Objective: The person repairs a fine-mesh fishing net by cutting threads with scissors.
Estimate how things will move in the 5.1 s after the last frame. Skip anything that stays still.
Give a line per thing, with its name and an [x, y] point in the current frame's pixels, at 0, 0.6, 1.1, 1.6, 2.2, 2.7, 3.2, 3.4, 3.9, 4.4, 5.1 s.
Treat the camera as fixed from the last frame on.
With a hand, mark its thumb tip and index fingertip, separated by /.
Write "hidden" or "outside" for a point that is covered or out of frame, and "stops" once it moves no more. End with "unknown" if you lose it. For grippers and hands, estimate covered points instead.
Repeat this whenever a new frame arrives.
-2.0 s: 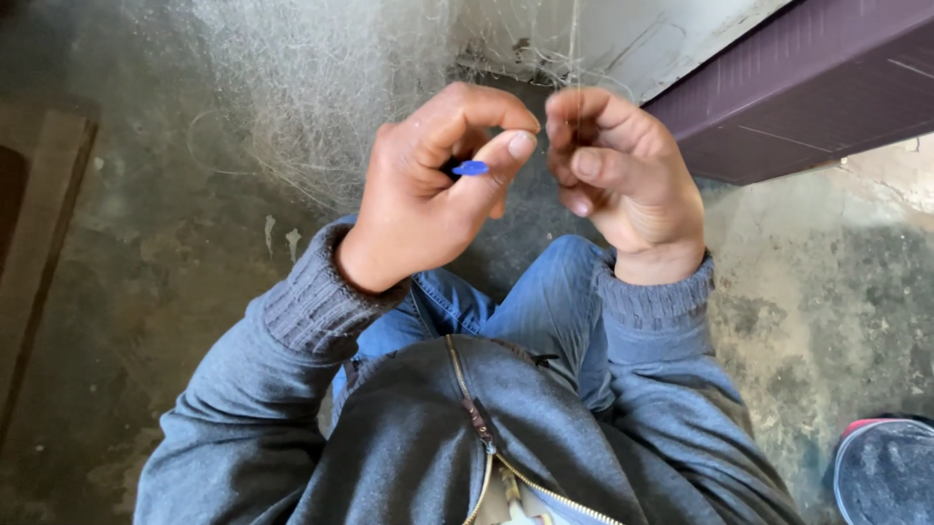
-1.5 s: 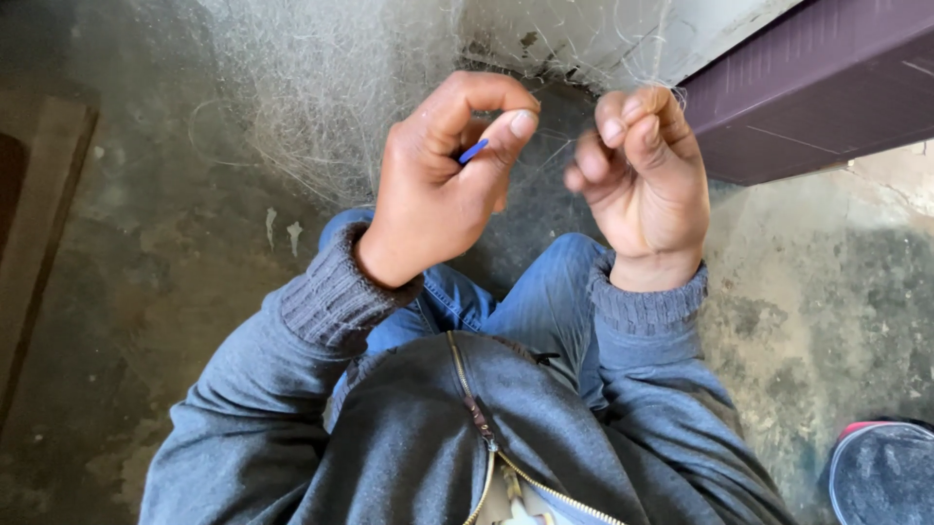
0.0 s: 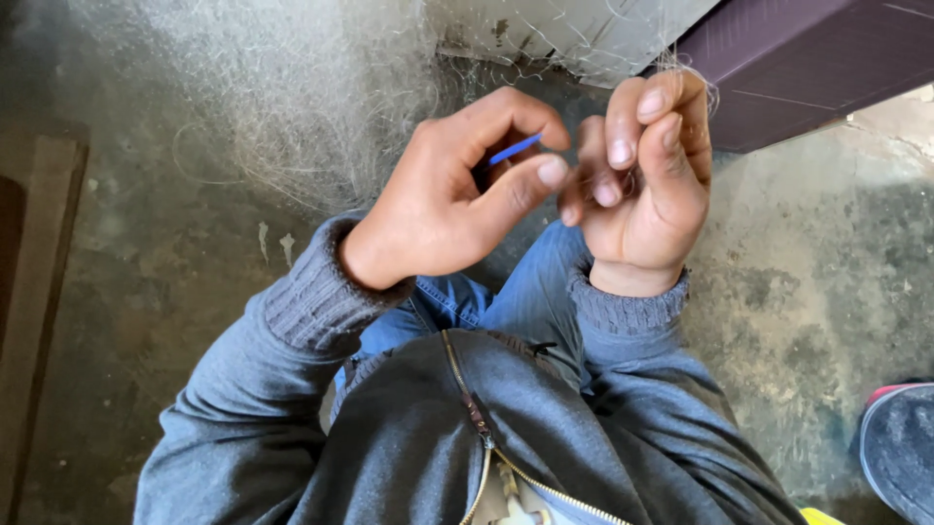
blue netting needle: [506, 152] [516, 124] [541, 99] [544, 107] [497, 124] [167, 231] [465, 254] [481, 261] [481, 243] [504, 215] [538, 179]
translucent fine-mesh fishing net: [328, 85] [333, 81] [340, 76] [335, 75] [326, 72] [346, 62] [313, 82] [306, 84] [314, 83] stops
left hand: [560, 162]/[554, 157] [562, 141]/[556, 152] [585, 107]/[573, 134] [573, 112]/[574, 104] [532, 122]/[536, 119] [249, 165]/[300, 155] [475, 248]/[500, 230] [485, 248]/[520, 230] [491, 230]/[512, 219] [472, 215]/[502, 192] [523, 178]/[507, 177]
right hand: [669, 125]/[649, 120] [666, 136]/[642, 134] [684, 146]/[662, 141] [723, 134]/[700, 126] [709, 117]/[682, 118] [699, 123]/[671, 127] [675, 126]/[646, 141] [682, 122]/[653, 137] [708, 109]/[677, 113] [714, 118]/[685, 119] [718, 135]/[692, 131]

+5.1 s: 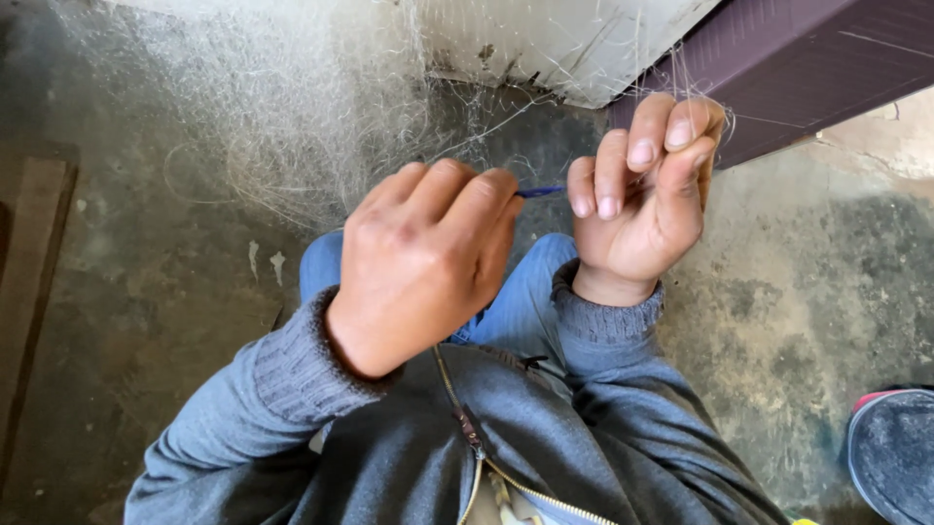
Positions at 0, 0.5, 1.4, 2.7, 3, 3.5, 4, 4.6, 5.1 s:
blue netting needle: [531, 193] [533, 152] [540, 128] [517, 485] [532, 460] stops
translucent fine-mesh fishing net: [321, 99] [321, 98] [314, 102] [309, 108] [307, 102] [320, 95] [309, 93] [297, 90] [299, 91]
left hand: [518, 191]/[503, 190] [510, 165]/[514, 150] [512, 155]/[519, 135] [445, 516]/[497, 462] [520, 197]/[520, 194] [500, 157]/[498, 157] [504, 143]/[502, 146] [523, 120]/[523, 133] [538, 130]/[540, 139]
right hand: [698, 150]/[674, 147] [695, 154]/[669, 154] [655, 167]/[642, 162] [701, 146]/[673, 153] [682, 150]/[655, 159] [620, 133]/[600, 142] [579, 171]/[561, 168] [642, 162]/[623, 176] [646, 166]/[625, 185]

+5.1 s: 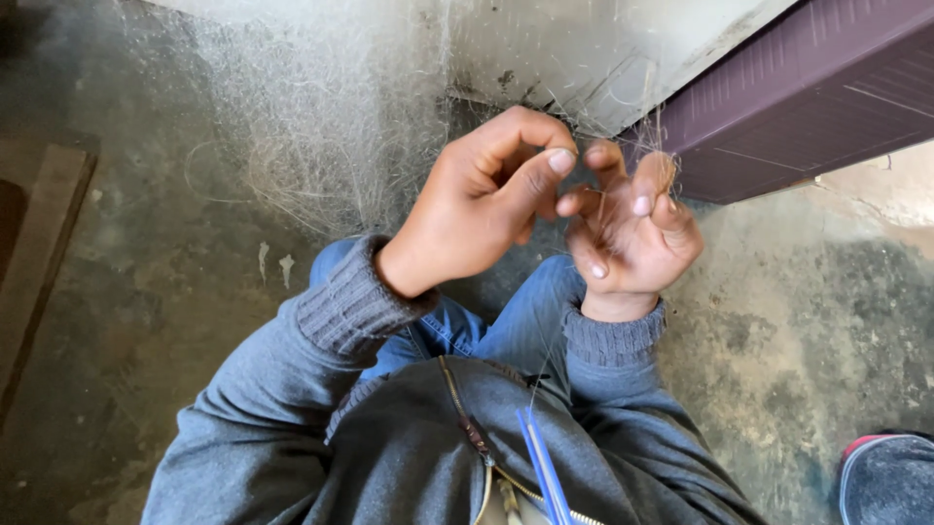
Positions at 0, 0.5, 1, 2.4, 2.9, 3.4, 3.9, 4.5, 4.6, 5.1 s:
metal nail clipper: [287, 325] [287, 325] [287, 325] [287, 325] [287, 325] [287, 325] [284, 315] [280, 302] [306, 289] [481, 279]
translucent fine-mesh fishing net: [343, 105] [347, 110] [359, 114] [365, 120] [355, 107] [346, 109] [357, 102] stops
left hand: [567, 157]/[567, 166] [562, 155]/[559, 164] [559, 145]/[561, 142] [554, 181]/[556, 179] [301, 272]/[277, 247] [306, 431]/[276, 410] [293, 340]/[292, 325] [238, 292]/[234, 298] [241, 274]/[238, 281] [403, 265]/[386, 207]
right hand: [661, 197]/[640, 213] [640, 192]/[626, 205] [663, 191]/[648, 207] [636, 193]/[621, 206] [627, 187]/[615, 205] [594, 184]/[584, 199] [600, 188]/[591, 206] [601, 181]/[583, 200] [600, 182]/[584, 200] [575, 198]/[568, 200]

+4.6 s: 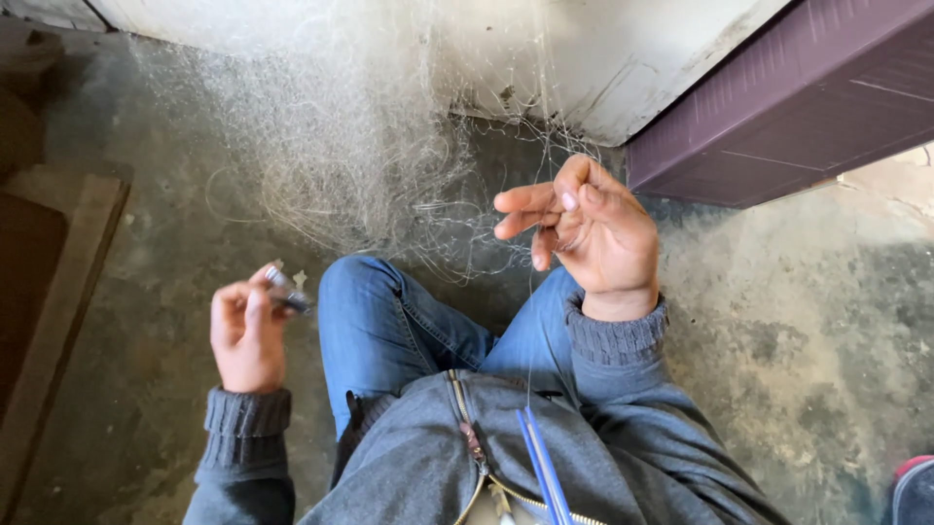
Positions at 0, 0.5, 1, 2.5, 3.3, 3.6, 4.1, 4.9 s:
metal nail clipper: [286, 292] [426, 273] [449, 277] [479, 246] [476, 250] [474, 248] [468, 247] [470, 230]
left hand: [257, 288]/[254, 295] [395, 274]/[380, 220] [443, 301]/[410, 252] [471, 270]/[436, 216] [468, 270]/[444, 227] [467, 267]/[444, 233] [459, 261]/[436, 234] [462, 256]/[435, 184]
right hand: [585, 188]/[572, 207] [562, 205]/[557, 208] [535, 229]/[562, 216] [529, 233]/[565, 230] [520, 234]/[555, 235] [515, 236]/[550, 237] [515, 238]/[550, 238] [575, 230]/[592, 217]

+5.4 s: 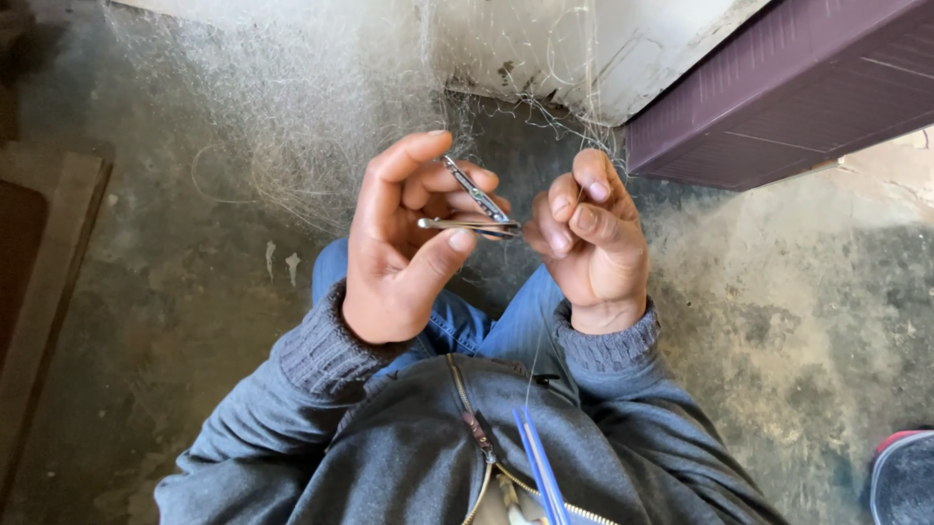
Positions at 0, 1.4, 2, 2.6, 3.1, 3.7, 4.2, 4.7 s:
metal nail clipper: [474, 213] [493, 216] [493, 216] [489, 212] [481, 209] [468, 215] [481, 253] [484, 252]
left hand: [468, 235]/[442, 147] [479, 232]/[469, 162] [477, 229]/[470, 165] [476, 225]/[467, 171] [471, 222]/[456, 176] [456, 233]/[436, 170] [480, 278]/[448, 208] [477, 270]/[456, 218]
right hand: [576, 216]/[599, 200] [560, 215]/[585, 203] [554, 217]/[580, 204] [550, 217]/[575, 205] [545, 218]/[570, 207] stops

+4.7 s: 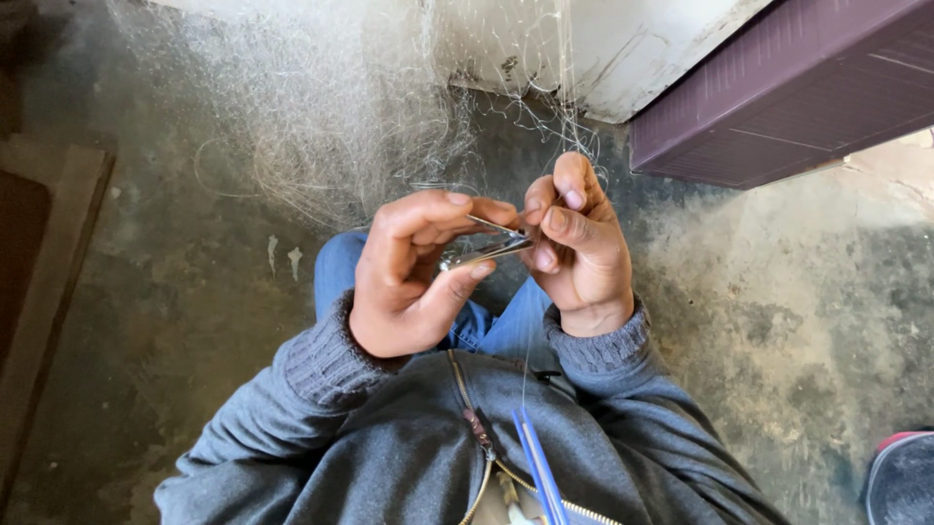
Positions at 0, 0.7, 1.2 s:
metal nail clipper: [489, 246] [483, 239] [400, 297]
left hand: [481, 265]/[461, 211] [472, 251]/[449, 218] [405, 317]/[405, 273]

